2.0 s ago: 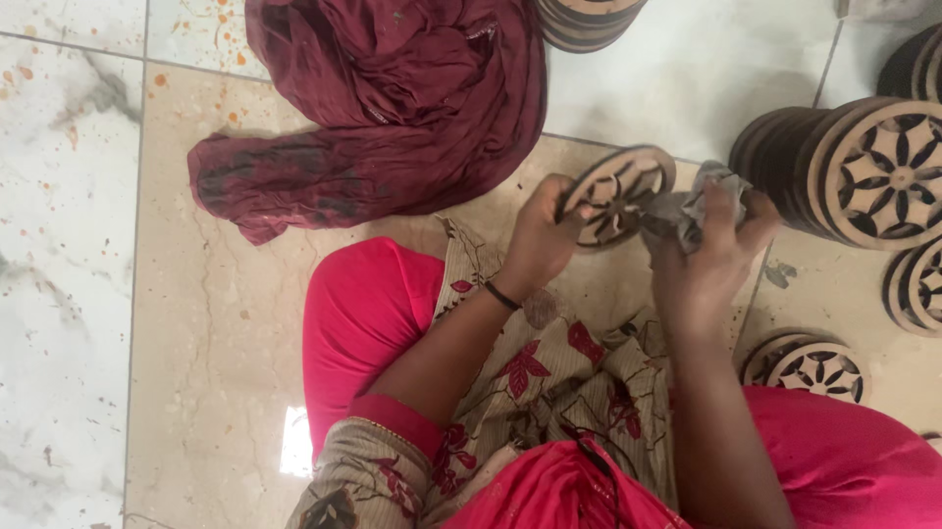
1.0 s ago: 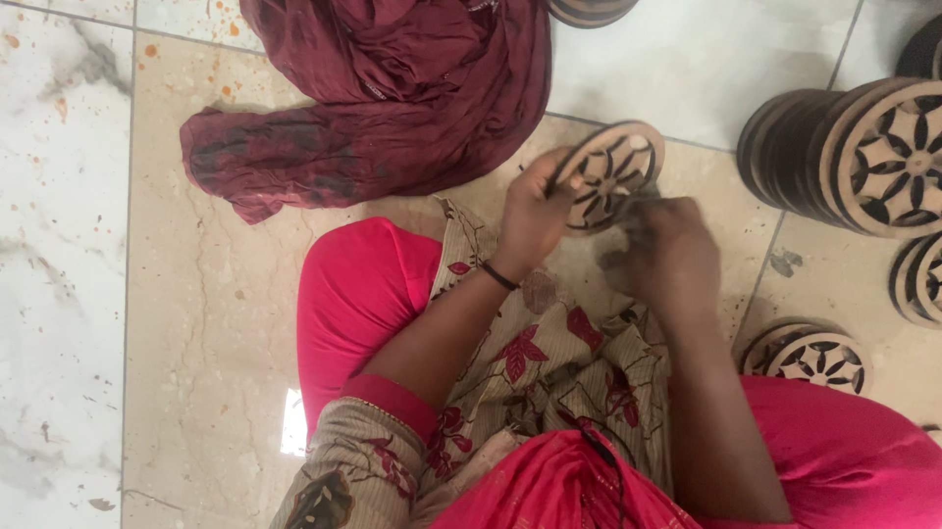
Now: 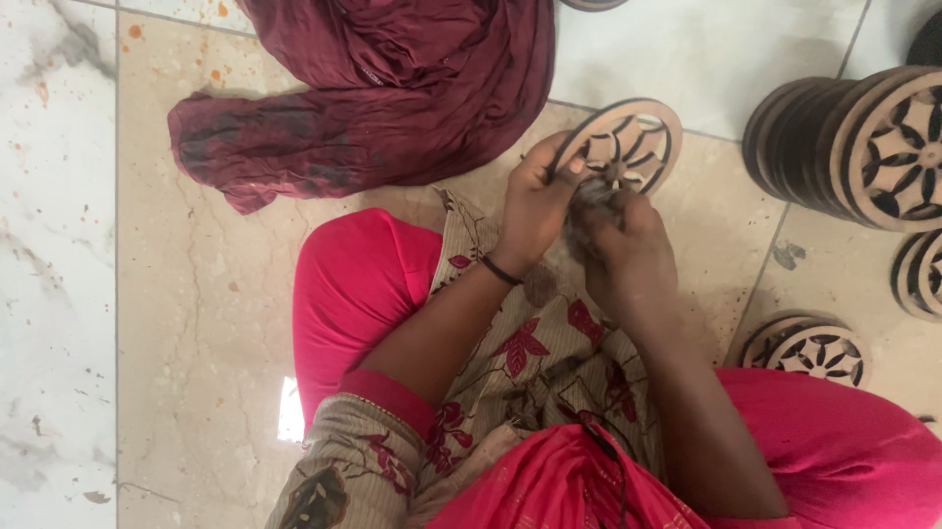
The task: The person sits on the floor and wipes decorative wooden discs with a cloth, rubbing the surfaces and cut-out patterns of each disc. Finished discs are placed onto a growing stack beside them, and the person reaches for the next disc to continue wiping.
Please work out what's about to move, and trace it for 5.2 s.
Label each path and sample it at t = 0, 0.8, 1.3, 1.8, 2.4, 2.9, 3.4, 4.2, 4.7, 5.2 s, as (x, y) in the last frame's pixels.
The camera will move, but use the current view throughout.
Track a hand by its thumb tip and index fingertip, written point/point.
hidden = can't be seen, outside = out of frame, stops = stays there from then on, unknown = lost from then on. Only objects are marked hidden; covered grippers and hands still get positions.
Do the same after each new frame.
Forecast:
grey wiping cloth: (593, 206) (682, 196) (692, 193) (691, 209) (641, 218) (610, 205) (681, 185) (621, 194) (662, 190) (681, 196)
wooden disc with flower cut-outs: (620, 156) (630, 194) (630, 193) (628, 195) (626, 166) (627, 158) (610, 139) (645, 181) (631, 188) (636, 191)
left hand: (580, 162)/(585, 137) (599, 197)/(611, 166) (594, 194)/(611, 167) (590, 191)/(604, 171) (590, 206)/(602, 180) (598, 210)/(601, 154) (570, 191)/(571, 143) (604, 221)/(612, 174) (599, 216)/(610, 174) (599, 216)/(610, 174)
right hand: (584, 245)/(576, 209) (686, 203)/(693, 174) (664, 208)/(706, 161) (680, 211)/(692, 193) (664, 199)/(673, 185) (601, 241)/(602, 204) (667, 218)/(678, 179) (624, 220)/(621, 197) (675, 216)/(680, 167) (692, 215)/(704, 177)

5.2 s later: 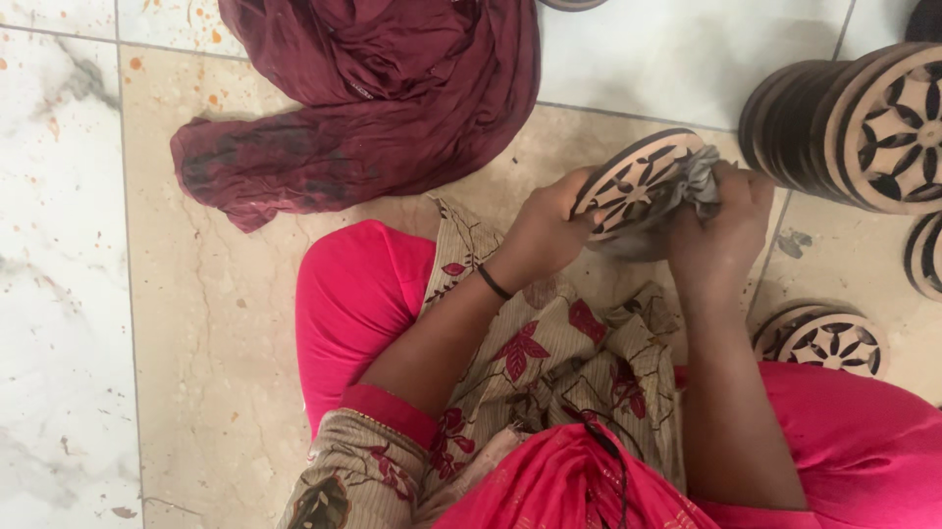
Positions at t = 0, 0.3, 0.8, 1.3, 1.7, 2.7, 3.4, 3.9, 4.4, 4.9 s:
grey wiping cloth: (684, 188) (621, 200) (629, 190) (659, 196) (603, 207) (641, 183) (665, 192) (617, 214) (600, 213) (674, 188)
wooden disc with flower cut-outs: (637, 185) (643, 192) (635, 171) (639, 181) (605, 142) (622, 153) (619, 147) (607, 144) (633, 190) (628, 200)
left hand: (602, 213)/(611, 170) (604, 232)/(610, 185) (590, 209)/(602, 176) (597, 211)/(607, 176) (580, 177)/(580, 141) (586, 192)/(589, 155) (588, 185)/(581, 142) (577, 185)/(572, 147) (603, 217)/(606, 182) (598, 225)/(604, 193)
right hand: (697, 206)/(707, 167) (639, 220)/(625, 196) (634, 217)/(626, 187) (663, 213)/(683, 169) (614, 232)/(615, 192) (609, 214)/(628, 186) (667, 204)/(669, 166) (629, 226)/(626, 198) (603, 241)/(584, 218) (672, 201)/(679, 175)

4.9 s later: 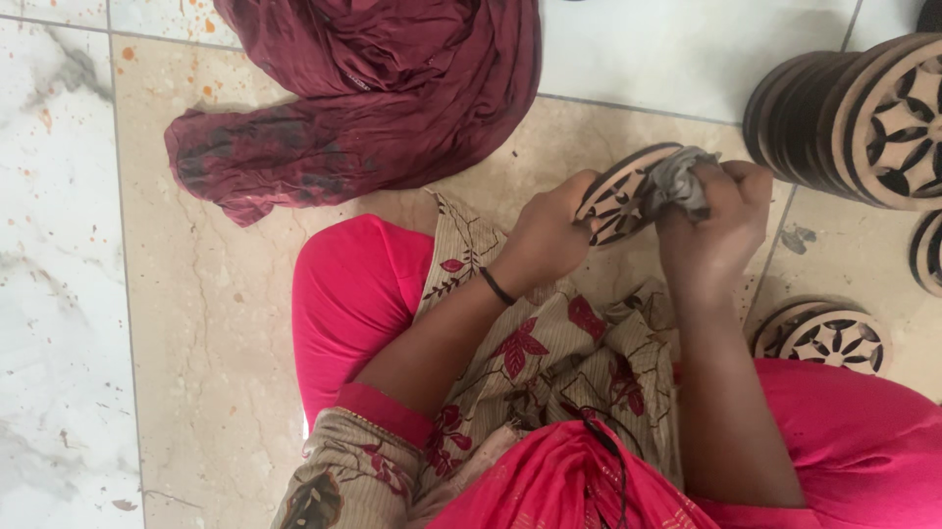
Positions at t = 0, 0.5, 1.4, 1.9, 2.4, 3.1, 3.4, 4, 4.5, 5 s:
grey wiping cloth: (677, 182) (579, 242) (513, 217) (562, 224) (569, 172) (656, 172) (642, 188) (619, 185) (672, 167) (635, 195)
wooden disc with flower cut-outs: (631, 194) (594, 121) (923, 114) stops
wooden disc with flower cut-outs: hidden hidden outside outside (540, 71) (599, 160) (633, 181) (613, 180) (605, 165) (606, 152)
left hand: (600, 219)/(606, 187) (560, 165)/(552, 133) (707, 122)/(708, 71) outside (495, 83)/(472, 81) (579, 185)/(558, 187) (606, 203)/(594, 194) (593, 195)/(587, 189) (581, 174)/(568, 167) (570, 155)/(566, 159)
right hand: (675, 195)/(683, 169) (589, 242)/(592, 217) (516, 238)/(524, 215) (528, 246)/(534, 219) (561, 194)/(584, 152) (647, 177)/(700, 142) (630, 199)/(649, 168) (605, 218)/(616, 189) (661, 194)/(672, 156) (637, 205)/(642, 173)

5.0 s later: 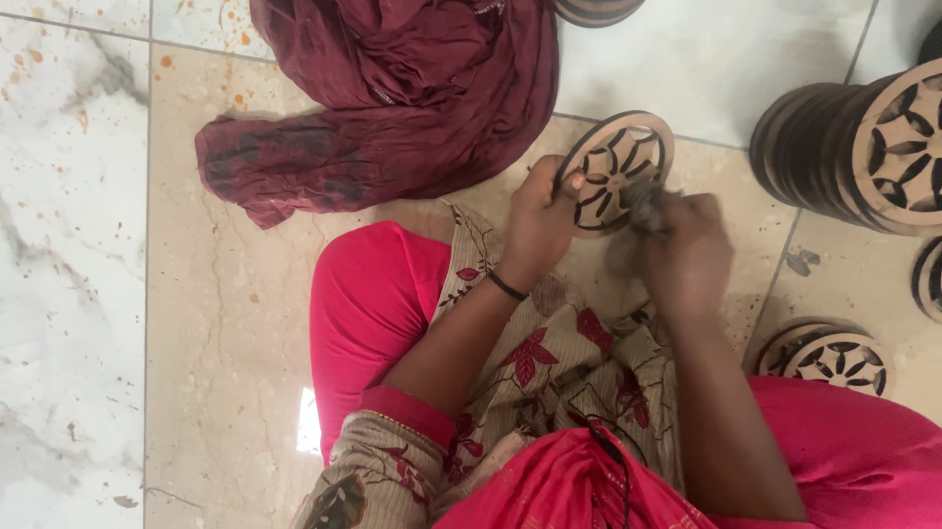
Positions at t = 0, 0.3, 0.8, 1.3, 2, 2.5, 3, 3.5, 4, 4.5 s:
grey wiping cloth: (642, 215) (615, 218) (653, 196) (667, 193) (645, 207) (677, 192) (699, 190) (695, 206) (687, 218) (673, 203)
wooden disc with flower cut-outs: (615, 172) (620, 183) (618, 193) (627, 205) (637, 203) (602, 152) (641, 207) (647, 213) (642, 201) (623, 173)
left hand: (579, 174)/(576, 177) (583, 179)/(583, 184) (586, 190)/(586, 171) (604, 207)/(610, 180) (614, 210)/(620, 182) (559, 159)/(565, 136) (617, 209)/(628, 183) (628, 224)/(644, 202) (609, 199)/(619, 183) (606, 188)/(613, 156)
right hand: (644, 224)/(649, 193) (608, 253)/(601, 214) (639, 231)/(655, 192) (662, 227)/(664, 188) (650, 237)/(651, 189) (674, 215)/(696, 167) (683, 218)/(690, 180) (677, 211)/(681, 205) (674, 225)/(685, 209) (664, 228)/(694, 181)

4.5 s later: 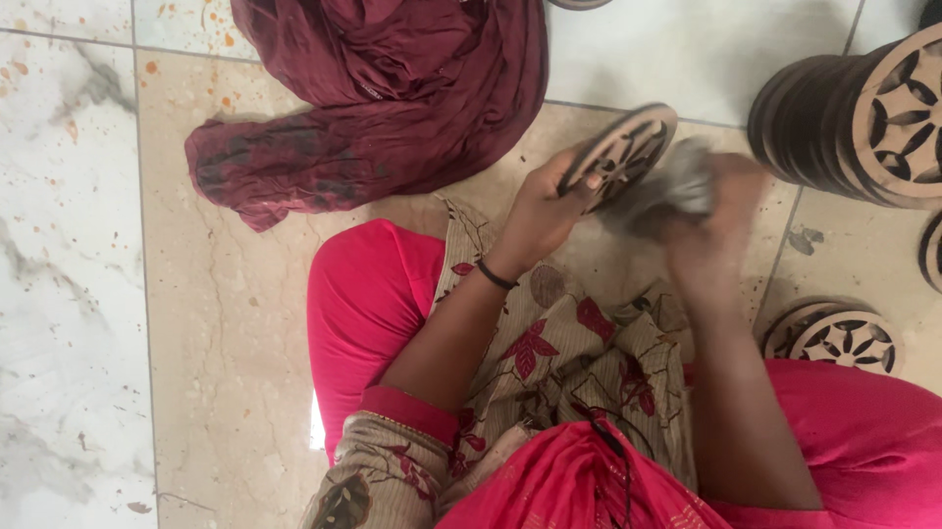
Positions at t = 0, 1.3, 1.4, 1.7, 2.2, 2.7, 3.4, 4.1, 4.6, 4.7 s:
grey wiping cloth: (671, 187) (642, 187) (640, 186) (645, 196) (612, 198) (677, 166) (640, 179) (613, 188) (591, 200) (587, 200)
wooden disc with flower cut-outs: (618, 159) (618, 193) (617, 195) (566, 134) (595, 159) (617, 204) (674, 135) (928, 107) stops
left hand: (602, 175)/(608, 142) (597, 181)/(610, 174) (594, 183)/(606, 175) (494, 141)/(513, 129) (544, 139)/(569, 134) (612, 196)/(618, 177) (588, 120)/(594, 104) (664, 54)/outside (530, 24)/outside (539, 43)/(545, 22)
right hand: (663, 213)/(691, 163) (631, 232)/(628, 176) (628, 230)/(631, 178) (633, 223)/(651, 180) (616, 245)/(590, 200) (681, 209)/(699, 150) (572, 220)/(574, 192) (536, 229)/(548, 195) (564, 235)/(572, 189) (568, 226)/(572, 195)

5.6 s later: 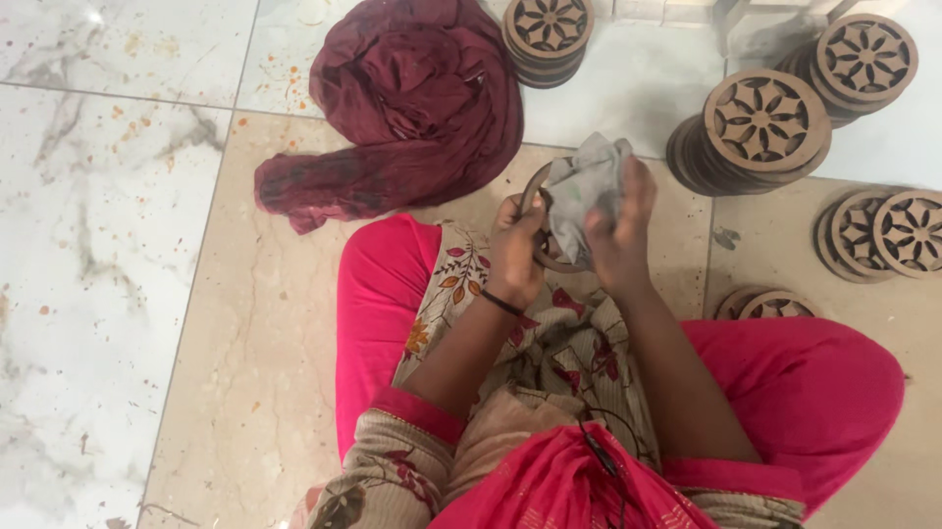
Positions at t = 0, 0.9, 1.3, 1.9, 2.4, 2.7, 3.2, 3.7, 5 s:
grey wiping cloth: (586, 191) (595, 204) (588, 237) (607, 236) (625, 226) (627, 205) (634, 234) (628, 250) (565, 260)
wooden disc with flower cut-outs: (556, 216) (568, 203) (542, 179) (557, 185) (588, 210) (585, 222) (592, 223) (591, 217) (713, 146)
left hand: (540, 198)/(541, 202) (557, 197)/(567, 189) (506, 184)/(514, 179) (536, 214)/(539, 193) (588, 247)/(594, 220) (592, 262)/(602, 237) (591, 259)/(596, 245) (596, 251)/(600, 236) (657, 153)/(663, 154)
right hand: (581, 215)/(620, 163) (571, 232)/(588, 180) (586, 267)/(584, 231) (619, 266)/(604, 243) (619, 257)/(614, 233) (623, 251)/(618, 224) (630, 262)/(625, 236) (639, 260)/(636, 225) (586, 283)/(589, 267)

